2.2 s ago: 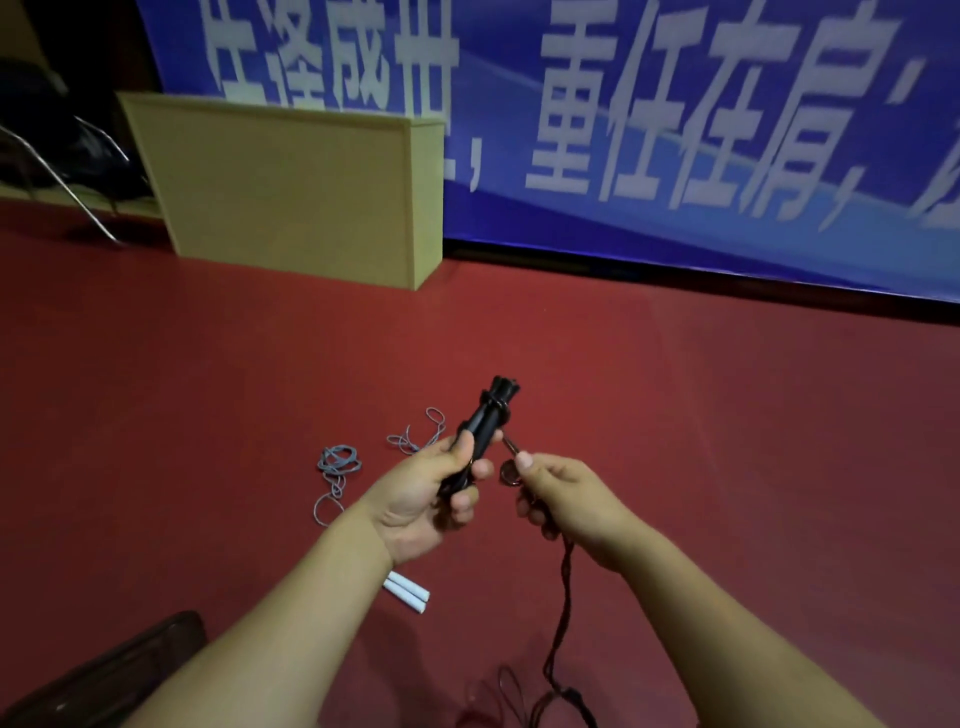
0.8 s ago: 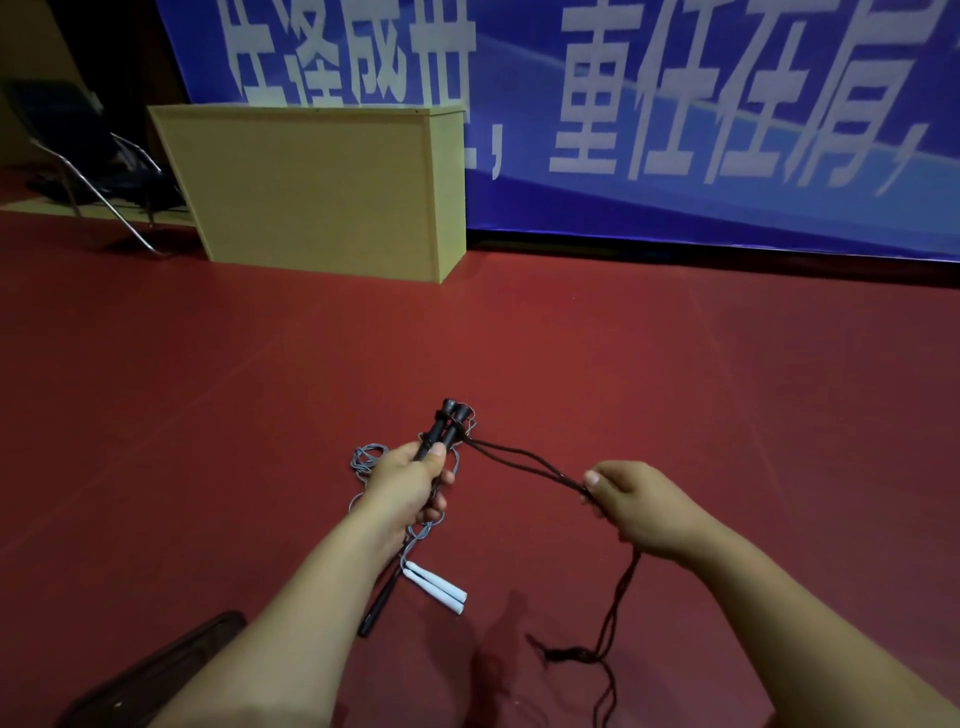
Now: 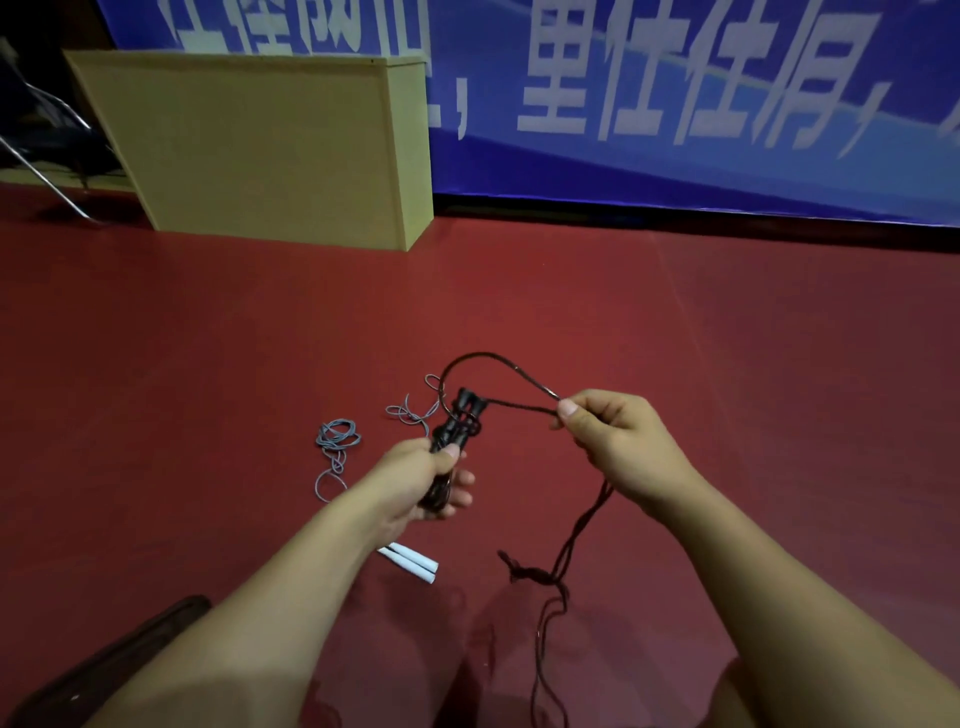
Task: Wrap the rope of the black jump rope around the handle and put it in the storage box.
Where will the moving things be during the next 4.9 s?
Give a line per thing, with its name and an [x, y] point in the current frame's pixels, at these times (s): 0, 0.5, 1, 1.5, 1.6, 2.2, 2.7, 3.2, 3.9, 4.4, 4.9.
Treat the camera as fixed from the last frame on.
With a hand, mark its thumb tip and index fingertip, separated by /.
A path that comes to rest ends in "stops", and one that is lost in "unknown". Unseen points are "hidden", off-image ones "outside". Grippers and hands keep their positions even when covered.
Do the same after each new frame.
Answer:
black jump rope: [454, 438] [489, 484] [512, 487] [421, 404] [396, 413] [424, 430] [524, 491] [571, 516] [440, 407] [437, 418] [495, 475]
left hand: [457, 450]/[467, 457] [485, 498]/[492, 510] [500, 502]/[519, 519] [425, 409]/[436, 415] [402, 414]/[413, 421] [420, 444]/[425, 452] [514, 501]/[511, 513] [561, 530]/[556, 540] [442, 422]/[447, 430] [436, 432]/[433, 433] [487, 493]/[466, 496]
right hand: [562, 402]/[554, 429] [610, 407]/[590, 415] [584, 426]/[568, 419] [551, 479]/[539, 498] [536, 469]/[533, 495] [496, 449]/[513, 485] [550, 387]/[554, 418] [559, 427]/[561, 431] [496, 463]/[511, 477] [490, 486]/[502, 495] [522, 446]/[525, 467]

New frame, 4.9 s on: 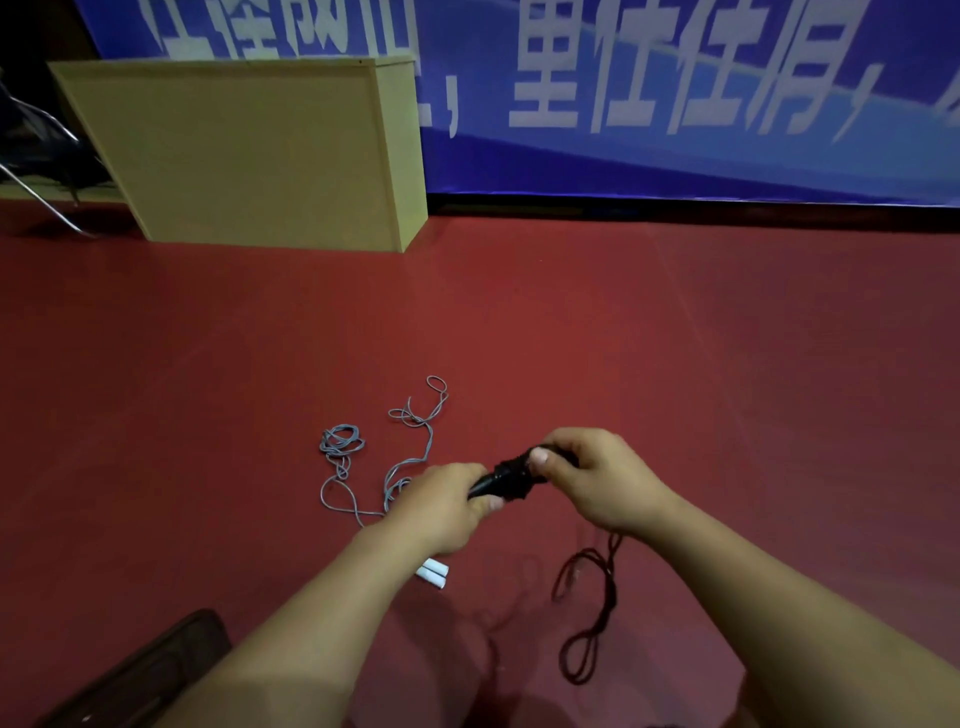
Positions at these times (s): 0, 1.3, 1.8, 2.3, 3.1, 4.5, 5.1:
black jump rope: [507, 480] [446, 399] [423, 419] [479, 465] [545, 489] [453, 417] [532, 491]
left hand: [498, 498]/[478, 503] [446, 417]/[451, 430] [421, 436]/[415, 456] [472, 482]/[449, 496] [527, 526]/[527, 523] [447, 439]/[441, 445] [511, 512]/[483, 512]
right hand: [534, 450]/[537, 471] [505, 437]/[505, 486] [501, 471]/[521, 501] [526, 434]/[515, 441] [560, 467]/[574, 475] [526, 476]/[512, 476] [538, 439]/[536, 446]

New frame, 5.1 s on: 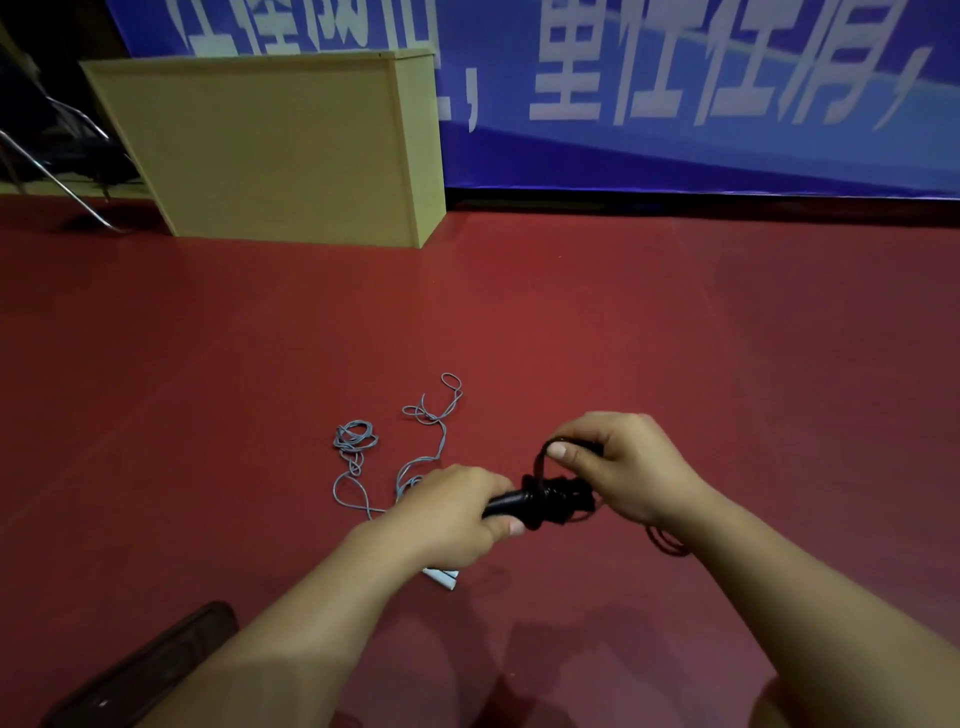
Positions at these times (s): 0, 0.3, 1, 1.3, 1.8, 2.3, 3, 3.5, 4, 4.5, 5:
black jump rope: [543, 500] [568, 529] [495, 403] [490, 404] [457, 395] [470, 423] [551, 508] [553, 514] [493, 406] [463, 387] [410, 376]
left hand: [521, 521]/[491, 521] [539, 552]/[528, 559] [496, 422]/[514, 432] [490, 422]/[497, 439] [454, 412]/[466, 428] [460, 439]/[451, 457] [524, 517]/[506, 522] [528, 529]/[514, 539] [483, 426]/[504, 425] [460, 408]/[484, 408] [412, 391]/[430, 395]
right hand: [550, 445]/[547, 452] [553, 458]/[579, 451] [523, 452]/[527, 457] [545, 449]/[533, 460] [560, 451]/[537, 467] [525, 483]/[549, 505] [551, 437]/[550, 435] [540, 458]/[565, 459] [510, 443]/[514, 463] [519, 460]/[502, 439] [530, 475]/[539, 485]

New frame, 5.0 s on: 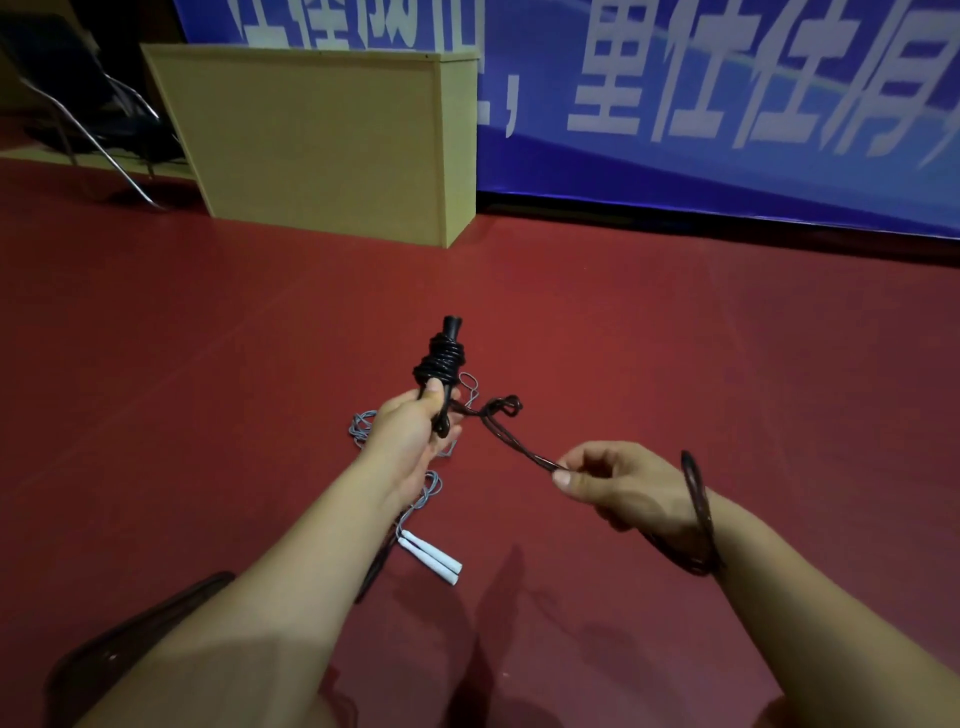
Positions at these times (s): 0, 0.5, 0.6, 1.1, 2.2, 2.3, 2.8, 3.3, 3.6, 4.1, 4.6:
black jump rope: [441, 369] [383, 373] [384, 370] [460, 393] [493, 412] [491, 416] [532, 468] [571, 529] [591, 529] [547, 420] [518, 421]
left hand: [440, 384]/[457, 389] [385, 387]/[400, 393] [386, 385]/[400, 389] [456, 403]/[468, 420] [479, 427]/[473, 447] [481, 429]/[465, 452] [514, 476]/[491, 486] [536, 516]/[532, 524] [547, 521]/[549, 525] [526, 440]/[521, 453] [504, 434]/[483, 451]
right hand: [550, 475]/[558, 486] [589, 419]/[595, 478] [616, 417]/[588, 462] [570, 445]/[560, 451] [527, 470]/[551, 505] [518, 482]/[545, 509] [560, 437]/[557, 446] [556, 457]/[576, 459] [574, 473]/[583, 477] [544, 467]/[528, 482] [525, 478]/[530, 496]

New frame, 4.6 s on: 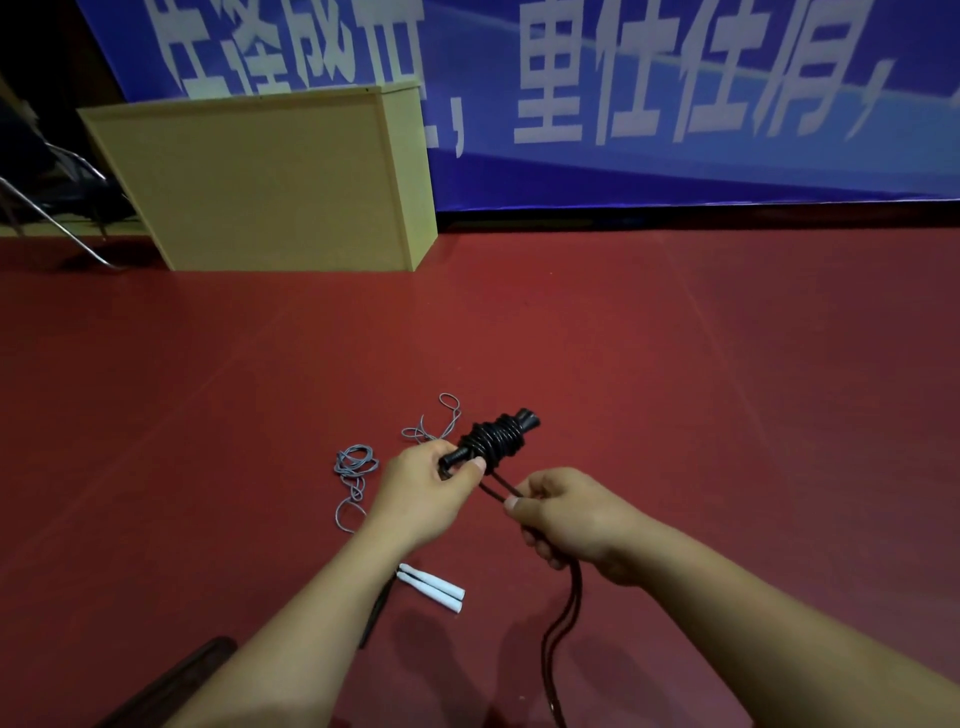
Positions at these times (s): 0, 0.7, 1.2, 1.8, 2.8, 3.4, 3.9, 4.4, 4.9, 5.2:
black jump rope: [490, 441] [486, 457] [552, 514] [598, 486] [495, 421] [552, 492] [578, 536] [564, 462] [519, 429] [506, 449]
left hand: [478, 456]/[461, 476] [471, 467]/[450, 485] [520, 521]/[508, 528] [552, 501]/[540, 510] [482, 431]/[475, 452] [523, 488]/[519, 497] [547, 509]/[538, 525] [515, 459]/[522, 469] [493, 428]/[491, 448] [493, 443]/[478, 454]
right hand: [504, 498]/[511, 516] [525, 466]/[544, 491] [537, 452]/[543, 461] [562, 463]/[574, 457] [514, 494]/[541, 510] [556, 438]/[560, 446] [558, 461]/[569, 443] [547, 458]/[553, 477] [496, 500]/[500, 493] [508, 498]/[521, 509]

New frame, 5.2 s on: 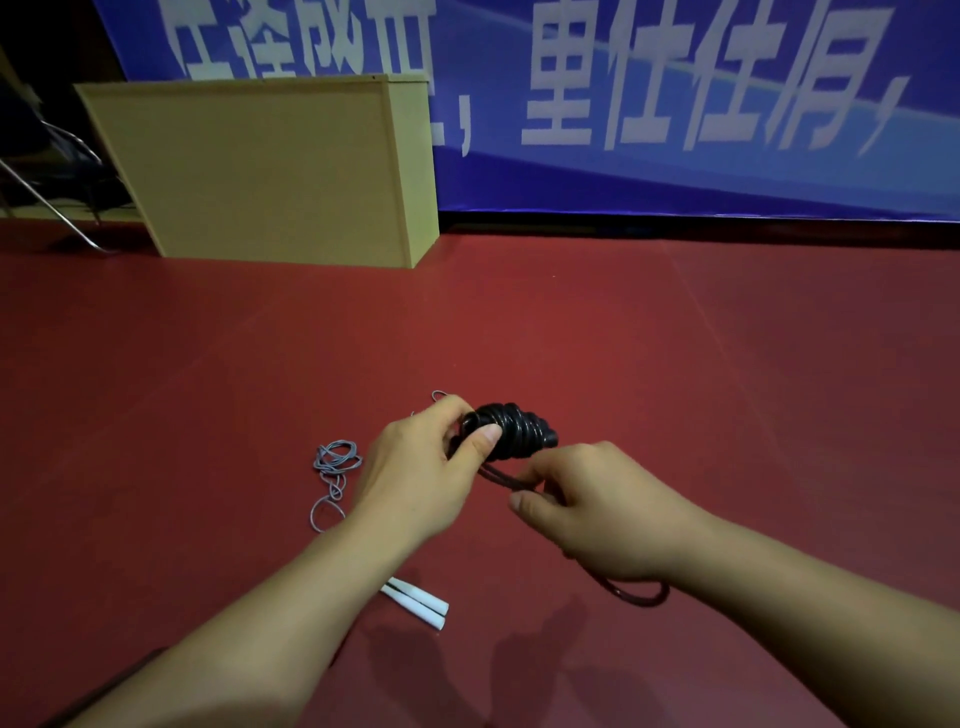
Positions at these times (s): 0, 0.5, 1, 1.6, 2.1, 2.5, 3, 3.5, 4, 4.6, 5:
black jump rope: [506, 431] [498, 473] [544, 516] [581, 483] [541, 443] [474, 447] [485, 451] [525, 477] [514, 475] [493, 483] [493, 498]
left hand: [490, 423]/[471, 436] [484, 454]/[477, 455] [509, 478]/[506, 493] [512, 437]/[531, 424] [557, 395]/[559, 398] [456, 353]/[522, 414] [544, 425]/[536, 437] [541, 441]/[545, 439] [527, 393]/[559, 433] [500, 382]/[537, 441] [514, 393]/[557, 458]
right hand: [507, 490]/[521, 504] [532, 484]/[551, 512] [556, 452]/[576, 476] [554, 417]/[558, 442] [542, 402]/[526, 424] [509, 410]/[512, 440] [541, 413]/[560, 436] [555, 436]/[570, 448] [530, 455]/[547, 457] [533, 437]/[546, 453] [550, 419]/[552, 410]

